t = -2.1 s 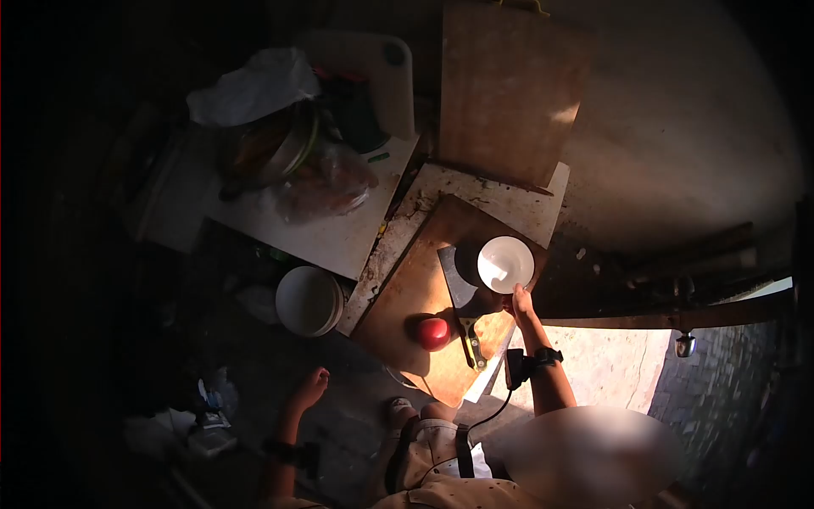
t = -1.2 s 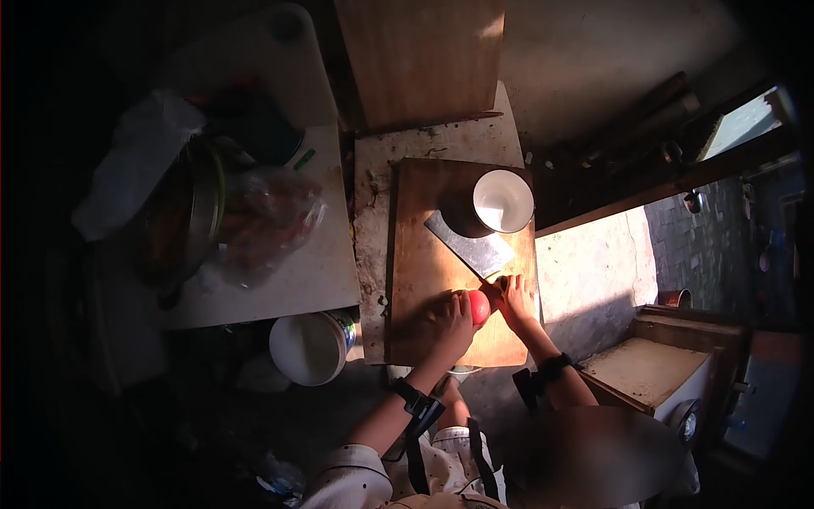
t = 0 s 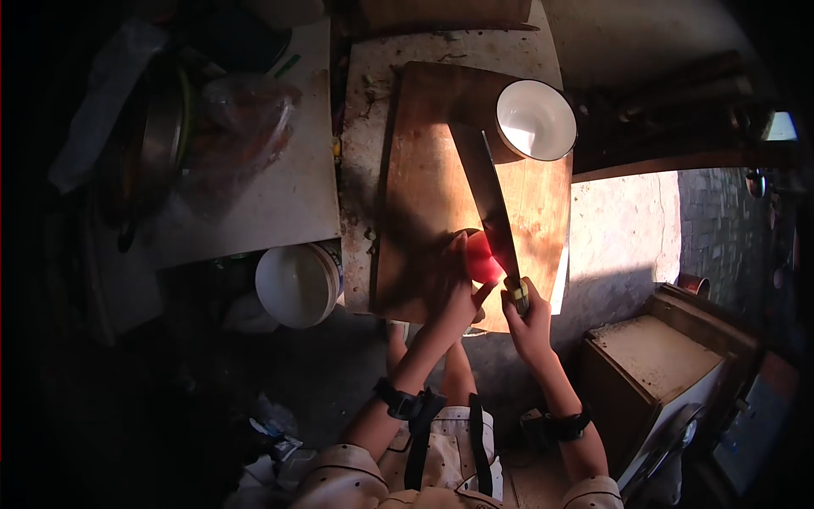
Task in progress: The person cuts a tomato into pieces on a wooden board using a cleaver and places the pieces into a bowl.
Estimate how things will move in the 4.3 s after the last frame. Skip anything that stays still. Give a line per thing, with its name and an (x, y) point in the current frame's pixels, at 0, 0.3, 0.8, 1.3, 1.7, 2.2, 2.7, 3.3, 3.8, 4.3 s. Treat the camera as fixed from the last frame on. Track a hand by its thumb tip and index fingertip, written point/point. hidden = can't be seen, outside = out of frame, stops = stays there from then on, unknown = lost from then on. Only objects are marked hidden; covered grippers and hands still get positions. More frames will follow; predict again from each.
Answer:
cleaver with yellow-black handle: (495, 214) (490, 214) (483, 203) (490, 223) (501, 248) (482, 229) (487, 231) (492, 255) (491, 254) (498, 252)
red tomato: (482, 257) (483, 258) (484, 256) (484, 257) (490, 257) (491, 255) (489, 257) (492, 258) (449, 287) (443, 277)
left hand: (499, 280)/(466, 237) (502, 279)/(470, 236) (497, 274)/(472, 235) (492, 274)/(474, 236) (492, 275)/(476, 237) (486, 279)/(468, 240) (477, 276)/(469, 238) (491, 281)/(477, 239) (459, 301)/(454, 259) (445, 266)/(438, 259)
right hand: (506, 297)/(509, 295) (504, 301)/(509, 298) (506, 282)/(513, 284) (516, 295)/(528, 304) (529, 325)/(538, 335) (503, 291)/(510, 301) (505, 307)/(511, 315) (517, 320)/(521, 324) (515, 315)/(520, 319) (514, 328)/(518, 333)

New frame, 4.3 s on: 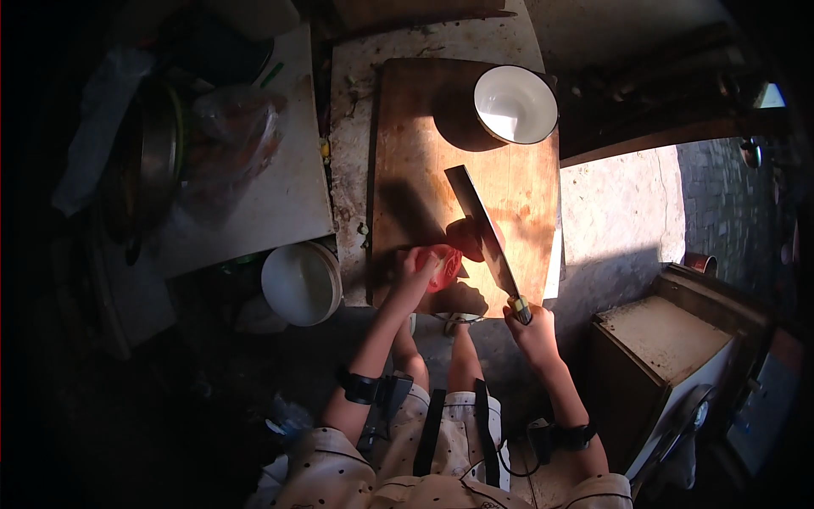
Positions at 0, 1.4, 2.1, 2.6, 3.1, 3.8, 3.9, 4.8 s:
cleaver with yellow-black handle: (487, 238) (465, 249) (459, 242) (451, 250) (445, 260) (462, 239) (459, 237) (447, 253)
red tomato: (439, 267) (453, 253) (451, 254) (443, 262) (426, 292) (440, 262) stops
left hand: (434, 255)/(430, 249) (445, 240)/(441, 238) (443, 245)/(431, 236) (435, 257)/(427, 246) (435, 303)/(417, 281) (445, 269)/(431, 250) (444, 268)/(430, 249) (427, 269)/(415, 241)
right hand: (506, 313)/(511, 318) (480, 322)/(485, 329) (470, 310)/(477, 319) (481, 315)/(485, 321) (487, 313)/(492, 319) (480, 317)/(489, 328) (477, 316)/(486, 327) (462, 318)/(470, 327)

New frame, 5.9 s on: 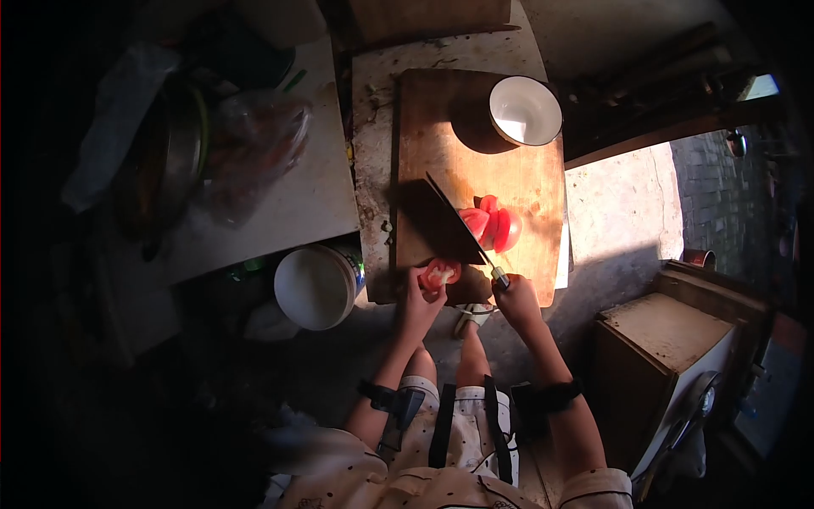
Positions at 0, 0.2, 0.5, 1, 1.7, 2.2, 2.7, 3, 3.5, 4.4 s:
cleaver with yellow-black handle: (460, 230) (467, 231) (461, 235) (453, 225) (456, 217) (450, 219) (452, 224) (450, 223) (451, 233) (442, 222)
red tomato: (440, 275) (448, 248) (451, 246) (456, 247) (445, 255) (443, 254) (443, 255) (442, 255) (445, 254) (483, 225)
left hand: (443, 288)/(427, 271) (454, 263)/(436, 247) (458, 259)/(441, 235) (459, 263)/(439, 236) (438, 255)/(431, 237) (446, 260)/(432, 247) (442, 256)/(433, 244) (440, 253)/(434, 245) (442, 258)/(435, 244) (441, 261)/(432, 249)
right hand: (493, 281)/(500, 291) (493, 294)/(501, 302) (485, 299)/(494, 306) (473, 283)/(481, 291) (474, 289)/(483, 301) (467, 289)/(477, 302) (465, 294)/(474, 307) (462, 291)/(473, 304) (460, 299)/(471, 310) (450, 286)/(454, 292)

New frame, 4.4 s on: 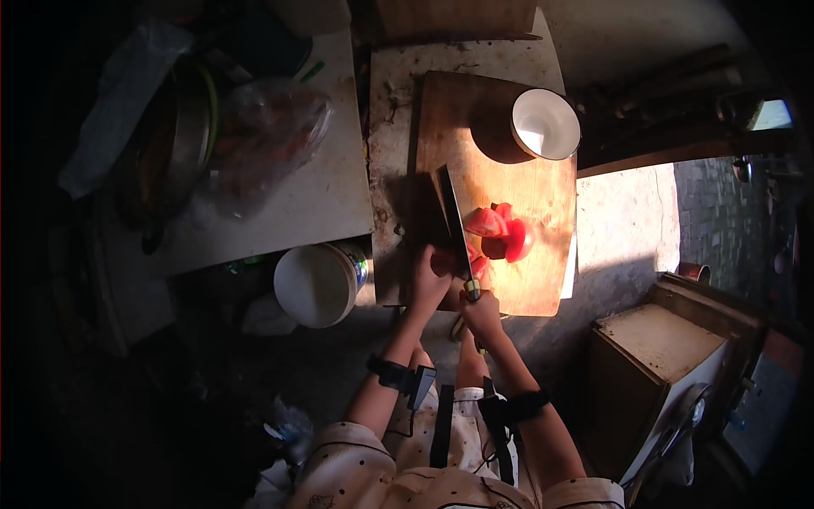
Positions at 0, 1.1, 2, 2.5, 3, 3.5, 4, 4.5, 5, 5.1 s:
cleaver with yellow-black handle: (457, 229) (451, 236) (458, 228) (521, 213) (495, 201) (489, 199) (481, 196) (473, 184) stops
red tomato: (497, 237) (497, 237) (497, 237) (493, 225) (476, 215) (476, 214) (481, 215) (480, 222) stops
small tomato core piece: (441, 262) (319, 209) (291, 196) stops
left hand: (454, 267)/(446, 255) (328, 214)/(324, 203) (319, 234)/(316, 217) (480, 240)/(486, 203) (466, 228)/(461, 198) (465, 227)/(461, 199) (465, 229)/(461, 211) (467, 231)/(461, 223) (460, 242)/(457, 230) (454, 236)/(456, 220)
right hand: (462, 292)/(465, 298) (469, 294)/(473, 302) (463, 306)/(470, 311) (522, 289)/(525, 294) (500, 272)/(506, 282) (500, 271)/(506, 283) (491, 262)/(501, 276) (482, 245)/(481, 247) (482, 254)/(481, 252) (482, 254)/(483, 254)

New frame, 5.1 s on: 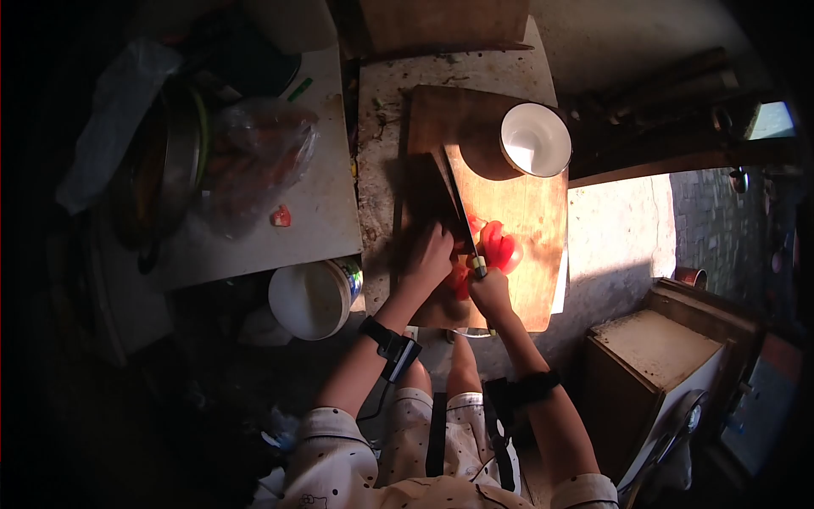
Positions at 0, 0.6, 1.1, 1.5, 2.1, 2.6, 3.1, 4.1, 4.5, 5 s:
cleaver with yellow-black handle: (460, 206) (472, 201) (454, 198) (446, 200) (438, 205) (439, 207) (514, 213) (587, 251) (574, 248) (582, 255)
red tomato: (473, 242) (445, 226) (440, 230) (438, 231) (440, 234) (445, 232) (449, 223) (499, 251) stops
left hand: (443, 255)/(445, 239) (446, 237)/(433, 218) (444, 235)/(434, 221) (441, 237)/(428, 224) (436, 246)/(421, 219) (440, 246)/(422, 216) (452, 236)/(455, 210) (507, 156)/(521, 130) (472, 229)/(484, 203) (454, 233)/(459, 216)
right hand: (471, 272)/(472, 272) (480, 274)/(484, 280) (464, 270)/(472, 279) (463, 268)/(470, 276) (460, 266)/(467, 272) (459, 260)/(467, 267) (518, 296)/(522, 301) (574, 316)/(575, 326) (565, 312)/(567, 322) (568, 316)/(568, 327)

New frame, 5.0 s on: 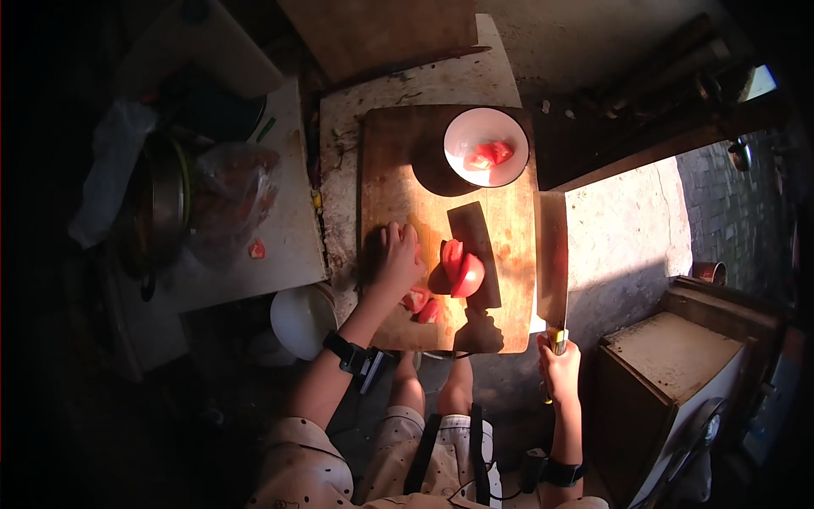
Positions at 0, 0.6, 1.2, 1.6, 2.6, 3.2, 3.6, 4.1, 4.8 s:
cleaver with yellow-black handle: (553, 268) (554, 273) (548, 272) (554, 272) (534, 271) (468, 223) (446, 209) (442, 208) (426, 220)
red tomato: (463, 270) (463, 270) (463, 270) (463, 270) (459, 267) (452, 233) stops
left hand: (411, 256)/(413, 239) (436, 324)/(434, 278) (435, 318)/(440, 298) (426, 310)/(431, 293) (450, 280)/(449, 235) (449, 240)/(436, 229) stops
right hand: (539, 338)/(540, 350) (541, 342)/(544, 351) (539, 341)/(542, 352) (543, 340)/(547, 353) (542, 335)/(549, 340) (507, 277)/(519, 279) (495, 258)/(507, 259) (495, 253)/(503, 255) (482, 258)/(488, 258)

